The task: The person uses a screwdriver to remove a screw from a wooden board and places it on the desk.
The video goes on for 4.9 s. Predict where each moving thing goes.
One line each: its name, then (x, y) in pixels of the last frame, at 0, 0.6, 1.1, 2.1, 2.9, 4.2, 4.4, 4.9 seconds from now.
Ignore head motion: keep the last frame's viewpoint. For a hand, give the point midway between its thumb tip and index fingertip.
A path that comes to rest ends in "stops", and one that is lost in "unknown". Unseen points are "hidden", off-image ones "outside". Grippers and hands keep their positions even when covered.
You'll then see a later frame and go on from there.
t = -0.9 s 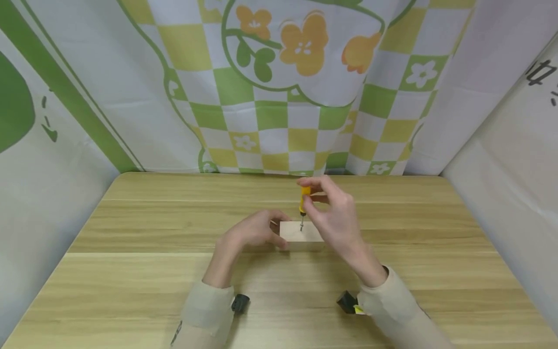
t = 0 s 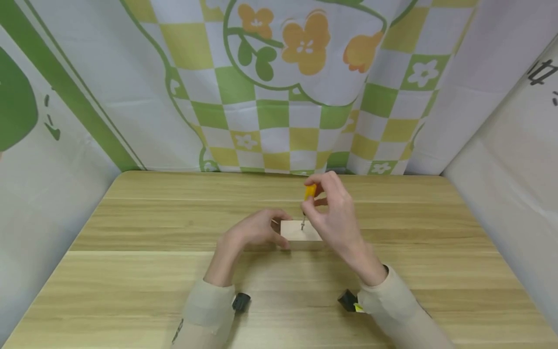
yellow-handled screwdriver: (307, 205) (307, 206) (306, 206) (321, 204) (331, 201) (352, 212) (353, 216) (353, 229)
small metal screw: (303, 228) (303, 227) (302, 227) (302, 226) (304, 227) (272, 222) (266, 224) hidden
left hand: (284, 234) (284, 233) (285, 232) (297, 226) (298, 225) (266, 221) (262, 224) (260, 232)
right hand: (299, 192) (298, 192) (298, 195) (315, 193) (327, 197) (352, 218) (353, 221) (352, 234)

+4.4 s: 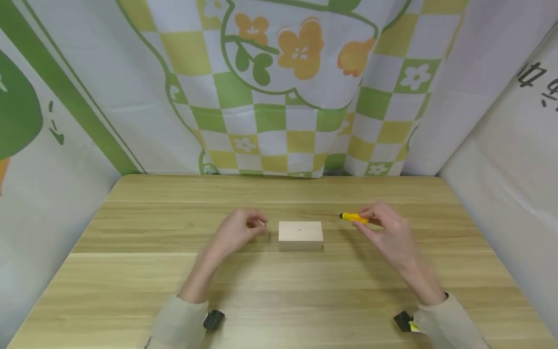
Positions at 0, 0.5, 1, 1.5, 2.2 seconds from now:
yellow-handled screwdriver: (349, 216) (349, 229) (348, 235) stops
left hand: (260, 225) (258, 233) (259, 237) (255, 239) (256, 242)
right hand: (349, 221) (348, 234) (347, 245) (345, 250) (344, 251)

